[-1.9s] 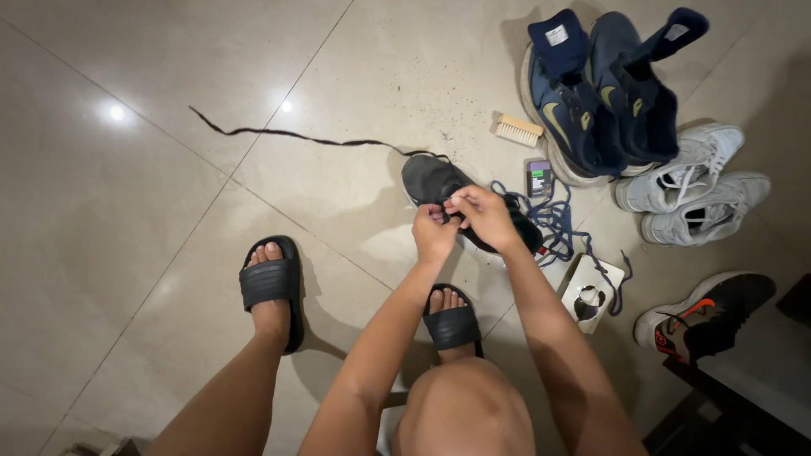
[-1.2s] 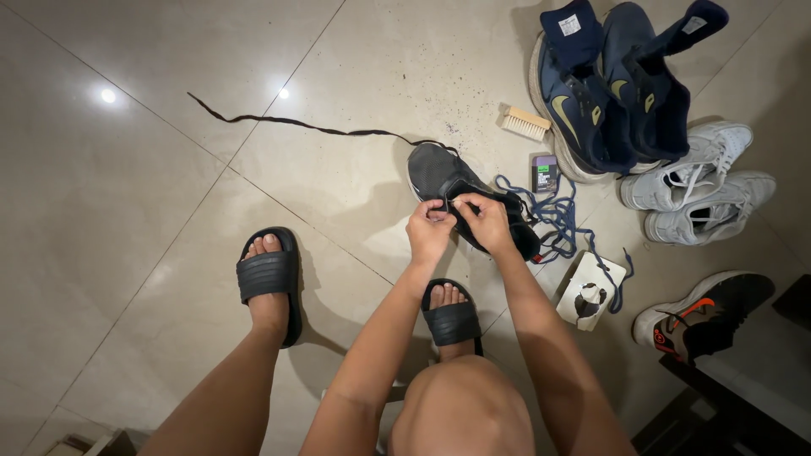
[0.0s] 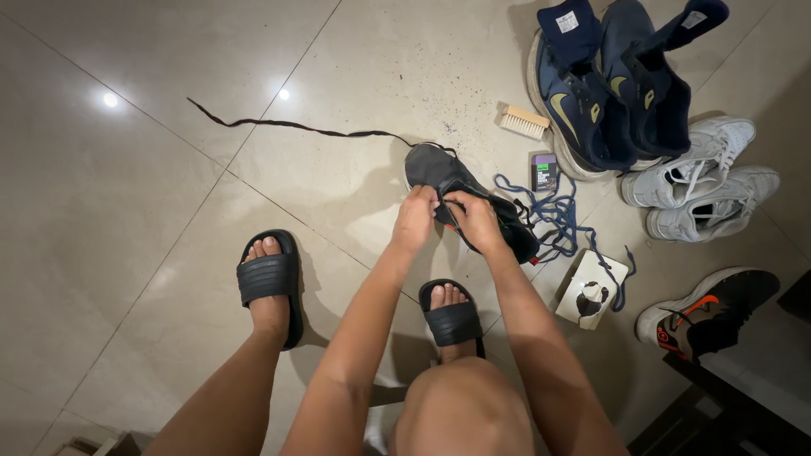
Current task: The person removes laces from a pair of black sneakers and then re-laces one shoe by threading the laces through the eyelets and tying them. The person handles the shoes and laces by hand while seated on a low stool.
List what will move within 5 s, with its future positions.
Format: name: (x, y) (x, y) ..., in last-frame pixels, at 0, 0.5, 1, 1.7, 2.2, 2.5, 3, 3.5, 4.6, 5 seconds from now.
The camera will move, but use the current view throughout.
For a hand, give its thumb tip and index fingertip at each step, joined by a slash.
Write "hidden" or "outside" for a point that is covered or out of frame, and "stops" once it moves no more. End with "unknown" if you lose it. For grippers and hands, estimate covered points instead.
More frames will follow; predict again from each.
black sneaker with red tongue logo: (465, 195) (463, 197) (467, 195) (474, 206) (471, 204) (468, 205) (475, 207) stops
black shoelace: (365, 133) (394, 130) (359, 155) (318, 181) (320, 164) (304, 173) (304, 189) (303, 190) (313, 185) (318, 189)
left hand: (434, 203)/(433, 202) (394, 186)/(394, 184) (268, 136)/(268, 134) (152, 157)/(146, 153) (423, 217)/(428, 201) (406, 209)/(414, 200) (237, 168)/(241, 165) (227, 172)/(241, 177) (184, 170)/(193, 171) (211, 177)/(217, 179)
right hand: (448, 205)/(448, 194) (486, 228)/(483, 227) (484, 211)/(485, 208) (493, 219)/(497, 211) (488, 220)/(496, 205) (485, 221)/(497, 203) (448, 182)/(469, 150) (491, 221)/(510, 214) (485, 225)/(488, 209) (505, 213)/(501, 207)

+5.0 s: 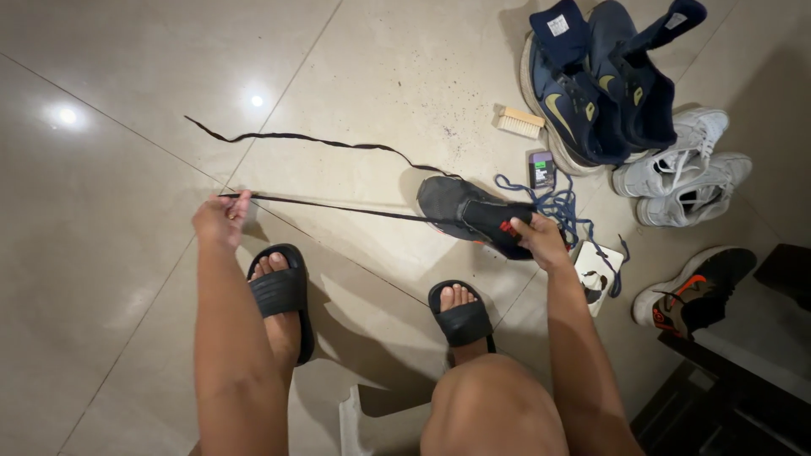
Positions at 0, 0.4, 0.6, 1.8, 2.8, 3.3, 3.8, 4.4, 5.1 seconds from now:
black shoelace: (336, 208) (340, 198) (330, 193) (330, 193) (330, 193) (348, 206) (354, 212) (339, 204) (329, 182)
left hand: (216, 198)/(224, 201) (249, 199)/(227, 194) (349, 182)/(356, 163) (468, 217)/(478, 204) (480, 213)/(487, 196) (368, 223)/(375, 209) (334, 215)/(341, 207) (307, 205)/(311, 196) (238, 172)/(243, 144)
right hand: (515, 222)/(509, 216) (511, 216)/(507, 207) (501, 216)/(500, 208) (508, 215)/(504, 211) (499, 215)/(495, 205) (496, 234)/(501, 214) (508, 224)/(502, 218) (496, 224)/(496, 212) (499, 226)/(504, 208)

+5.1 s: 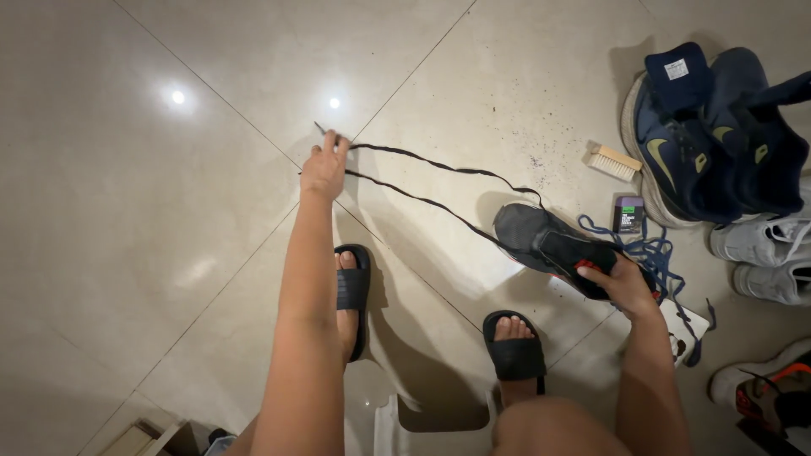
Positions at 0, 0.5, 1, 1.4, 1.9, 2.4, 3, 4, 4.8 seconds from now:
black sneaker with red tongue logo: (568, 252) (548, 243) (536, 248) (525, 247) (517, 249) (514, 253) (506, 244) (507, 250) (512, 261)
black shoelace: (424, 200) (380, 183) (348, 198) (334, 190) (319, 181) (322, 176) (304, 183) (298, 199) (367, 205)
left hand: (331, 170)/(340, 145) (253, 133)/(251, 129) (200, 150)/(190, 146) (178, 144)/(178, 147) (163, 109)/(157, 109) (167, 100)/(157, 104) (109, 101)/(105, 94) (116, 107)/(86, 94) (487, 258)/(502, 251)
right hand: (580, 271)/(586, 252) (578, 259)/(572, 251) (559, 255)/(559, 249) (569, 248)/(551, 244) (544, 263)/(541, 250) (576, 241)/(523, 237) (565, 236)/(505, 225) (490, 242)/(502, 226) (525, 275)/(522, 270)

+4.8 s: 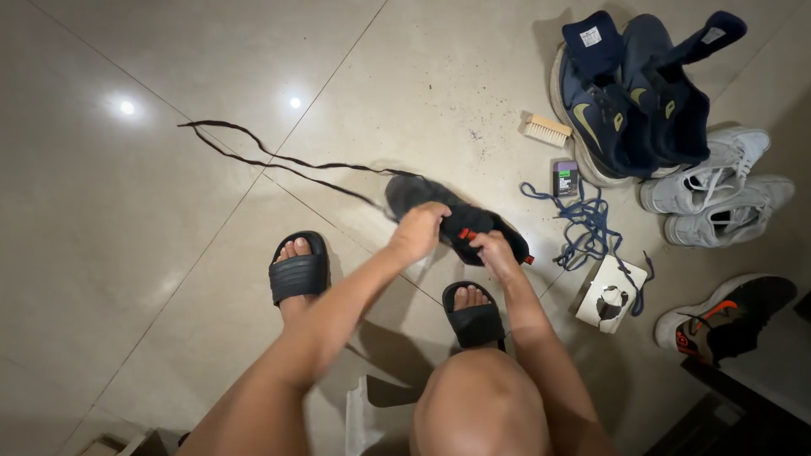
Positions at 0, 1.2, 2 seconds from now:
left hand: (430, 219)/(442, 211) (429, 211)/(426, 203) (454, 236)/(454, 222)

